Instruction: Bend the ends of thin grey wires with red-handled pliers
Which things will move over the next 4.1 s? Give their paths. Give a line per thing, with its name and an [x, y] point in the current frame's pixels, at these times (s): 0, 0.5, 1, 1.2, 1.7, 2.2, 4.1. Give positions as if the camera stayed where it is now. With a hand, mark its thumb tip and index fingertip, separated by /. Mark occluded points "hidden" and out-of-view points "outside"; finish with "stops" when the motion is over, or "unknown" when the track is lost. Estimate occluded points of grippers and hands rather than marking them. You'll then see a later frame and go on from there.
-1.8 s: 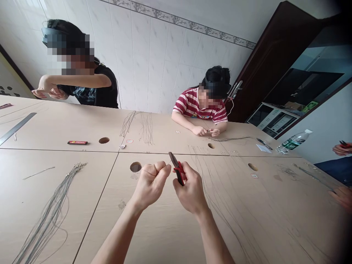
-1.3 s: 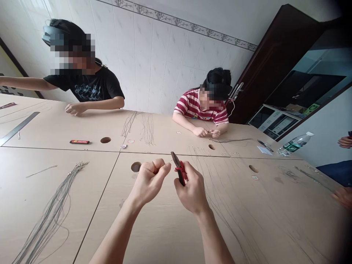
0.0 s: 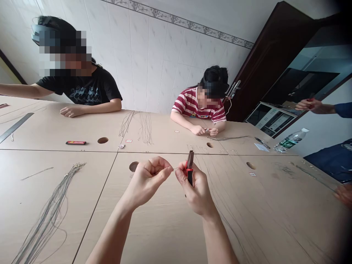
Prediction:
red-handled pliers: [189, 168] [189, 168] [188, 171] [189, 172] [189, 172] [188, 174] [207, 165]
thin grey wire: [165, 174] [164, 178] [166, 175] [166, 176] [167, 176] [164, 180] [163, 194]
left hand: [170, 167]/[170, 174] [173, 169]/[171, 172] [172, 166]/[172, 171] [173, 167]/[173, 170] [175, 171]/[173, 171] [172, 168]/[173, 174] [91, 147]/[104, 136]
right hand: [177, 169]/[181, 179] [177, 169]/[181, 179] [177, 170]/[179, 177] [177, 170]/[179, 176] [177, 170]/[180, 176] [177, 171]/[180, 179] [197, 163]/[199, 169]

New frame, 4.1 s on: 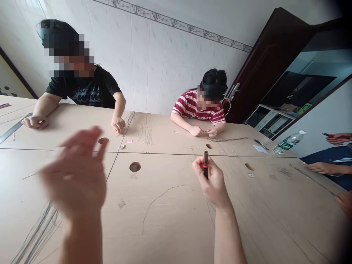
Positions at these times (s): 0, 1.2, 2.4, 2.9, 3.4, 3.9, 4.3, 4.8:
red-handled pliers: [206, 165] [190, 184] [198, 170] [186, 180] [192, 179] [192, 177] stops
thin grey wire: [162, 194] [130, 170] [171, 179] [128, 170] [155, 171] stops
left hand: [94, 146]/[107, 136] [113, 141]/[133, 133] [166, 186]/[162, 226] [119, 145]/[132, 133] [171, 157]/[175, 175] [169, 168]/[169, 178] [171, 168]/[170, 178] [171, 166]/[169, 176]
right hand: [196, 163]/[198, 169] [179, 181]/[182, 188] [187, 167]/[189, 175] [175, 175]/[178, 183] [180, 173]/[183, 181] [181, 171]/[183, 179] [181, 170]/[183, 179] [180, 171]/[180, 176]

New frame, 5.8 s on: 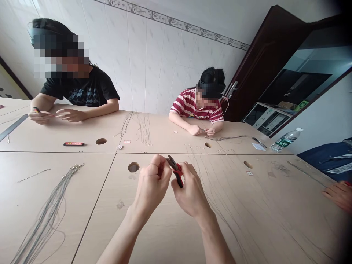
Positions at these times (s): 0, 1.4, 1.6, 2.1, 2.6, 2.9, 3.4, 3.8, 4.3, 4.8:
red-handled pliers: [177, 171] [179, 170] [179, 171] [180, 170] [181, 170] [179, 170] [188, 167] [189, 167] [186, 166] [190, 160]
thin grey wire: [150, 175] [156, 174] [155, 174] [156, 175] [155, 175] [151, 172] [149, 172] [148, 171] [149, 170] [153, 162]
left hand: [165, 166]/[165, 173] [171, 167]/[167, 181] [172, 168]/[161, 182] [172, 170]/[160, 182] [171, 167]/[162, 182] [170, 163]/[170, 173] [166, 166]/[165, 175] [168, 166]/[167, 175] [169, 163]/[167, 172] [167, 159]/[170, 158]
right hand: [178, 180]/[175, 177] [179, 175]/[179, 179] [180, 176]/[179, 180] [179, 175]/[182, 180] [180, 175]/[180, 179] [179, 175]/[174, 176] [177, 168]/[176, 172] [176, 167]/[178, 176] [174, 166]/[176, 175] [179, 161]/[183, 168]

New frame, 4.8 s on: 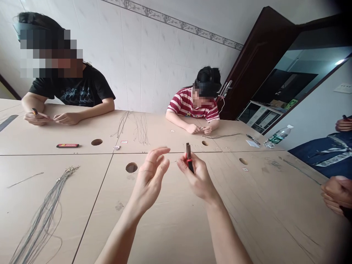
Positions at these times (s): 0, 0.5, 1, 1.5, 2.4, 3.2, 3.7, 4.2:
red-handled pliers: [189, 159] [274, 143] [294, 168] [327, 209] [213, 180] hidden hidden [240, 230]
thin grey wire: [152, 162] [212, 220] [227, 250] outside [223, 253] [210, 210] [201, 197] [197, 197]
left hand: [166, 159]/[169, 157] [202, 203]/[209, 220] unknown
right hand: [179, 160]/[183, 167] [257, 137]/[260, 141] unknown

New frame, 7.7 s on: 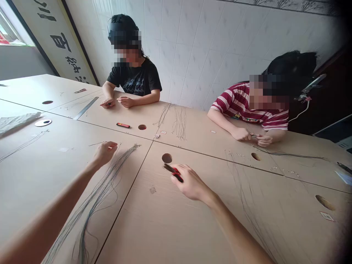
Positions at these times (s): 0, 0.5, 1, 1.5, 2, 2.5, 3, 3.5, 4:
red-handled pliers: [174, 172] [132, 143] [131, 144] [131, 145] [131, 145] [128, 149] [129, 147] [128, 148] [130, 142]
left hand: [119, 147]/[119, 146] [124, 149]/[122, 150] [127, 150]/[124, 152] [128, 151]/[125, 152] [122, 148]/[119, 150] [124, 147]/[119, 150] [123, 148]/[119, 147] [121, 150]/[119, 148] [122, 146]/[120, 146]
right hand: [173, 175]/[169, 174] [134, 148]/[132, 144] [131, 147]/[132, 144] [132, 148]/[132, 145] [132, 148]/[132, 145] [128, 150]/[128, 148] [130, 151]/[128, 145] [130, 151]/[128, 148] [131, 147]/[129, 143]

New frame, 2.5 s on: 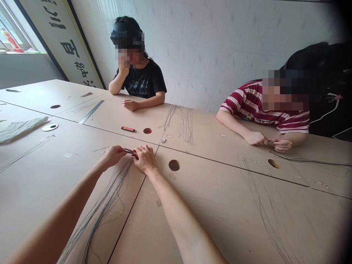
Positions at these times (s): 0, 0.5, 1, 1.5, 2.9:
red-handled pliers: [133, 153] [134, 151] [134, 152] [136, 147] [134, 162]
thin grey wire: hidden hidden hidden [106, 199] [95, 216]
left hand: [129, 152]/[124, 155] [128, 153]/[124, 151] [126, 155]/[124, 153] [127, 152]/[125, 151] [124, 147]/[125, 144]
right hand: [134, 155]/[133, 152] [135, 156]/[133, 150] [135, 156]/[134, 153] [136, 152]/[134, 147] [125, 152]/[124, 153]

